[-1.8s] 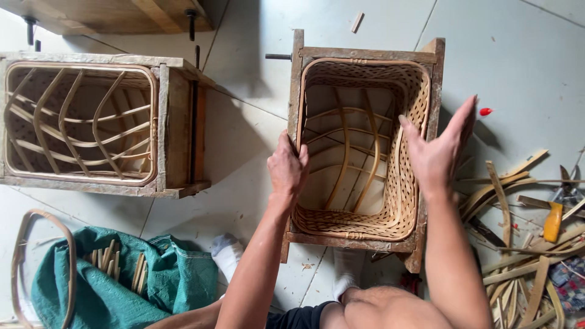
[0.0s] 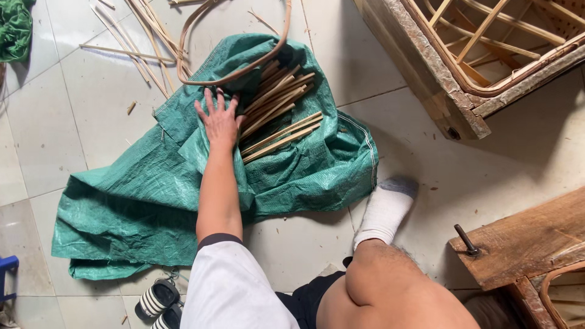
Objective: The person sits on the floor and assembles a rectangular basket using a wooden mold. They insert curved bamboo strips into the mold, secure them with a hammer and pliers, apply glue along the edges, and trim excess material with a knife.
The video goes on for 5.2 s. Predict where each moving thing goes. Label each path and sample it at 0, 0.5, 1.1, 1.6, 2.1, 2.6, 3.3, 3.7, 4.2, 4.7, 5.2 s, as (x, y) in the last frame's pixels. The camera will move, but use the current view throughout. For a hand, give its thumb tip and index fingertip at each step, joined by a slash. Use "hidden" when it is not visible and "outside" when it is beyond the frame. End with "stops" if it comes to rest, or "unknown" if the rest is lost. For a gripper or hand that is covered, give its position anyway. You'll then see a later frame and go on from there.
long pale bamboo strip: hidden hidden hidden (398, 200) outside outside outside outside outside outside outside
left hand: (243, 118)/(237, 99) (285, 125)/(271, 103) (280, 134)/(277, 127) (445, 209)/(457, 199) (396, 260)/(383, 270) (318, 131)/(325, 127) outside outside outside outside outside

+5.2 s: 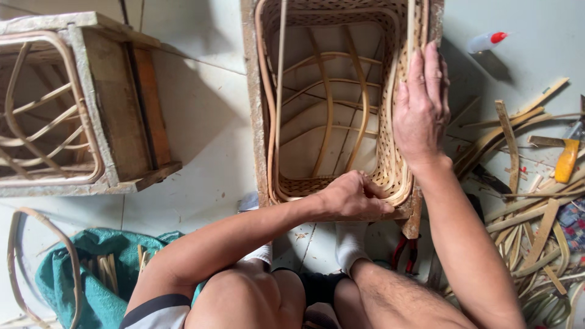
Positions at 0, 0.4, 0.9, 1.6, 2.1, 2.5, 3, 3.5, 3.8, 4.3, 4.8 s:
long pale bamboo strip: (315, 199) (317, 200) (339, 214) (340, 204) (341, 202) (338, 210) (338, 207) (337, 211) (339, 213) (349, 195) (343, 196)
left hand: (387, 210)/(387, 204) (380, 208)/(379, 199) outside (348, 22)/(351, 12) (354, 27)/outside (382, 20)/outside (378, 24)/outside (378, 24)/outside (343, 32)/outside (281, 41)/outside (280, 51)/outside
right hand: (399, 83)/(417, 49) (399, 82)/(416, 51) (404, 96)/(413, 68) (403, 86)/(426, 57) (404, 61)/(420, 58) (408, 37)/(420, 34) (399, 21)/(410, 12) (394, 38)/(410, 31) (350, 128)/(360, 103) (294, 217)/(292, 187) (333, 32)/outside

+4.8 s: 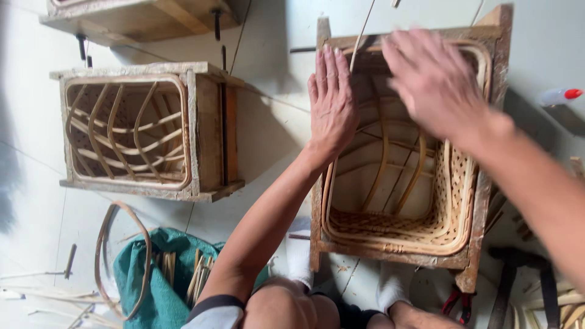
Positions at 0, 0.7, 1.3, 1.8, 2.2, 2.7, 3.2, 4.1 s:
long pale bamboo strip: (393, 240) (388, 240) (393, 239) (397, 242) (400, 242) (400, 245) (397, 248) (410, 246)
left hand: (342, 97)/(337, 53) (325, 158)/(314, 115) (342, 115)/(299, 82) (342, 105)/(308, 68) (342, 72)/(324, 57) (336, 74)/(326, 62) (345, 72)/(323, 54) (344, 68)/(330, 66)
right hand: (396, 85)/(388, 48) (403, 58)/(412, 61) (391, 57)/(398, 63) (384, 57)/(395, 64) (384, 60)/(391, 62) (356, 56)/(352, 50) (346, 141)/(348, 130) (335, 231)/(335, 225)

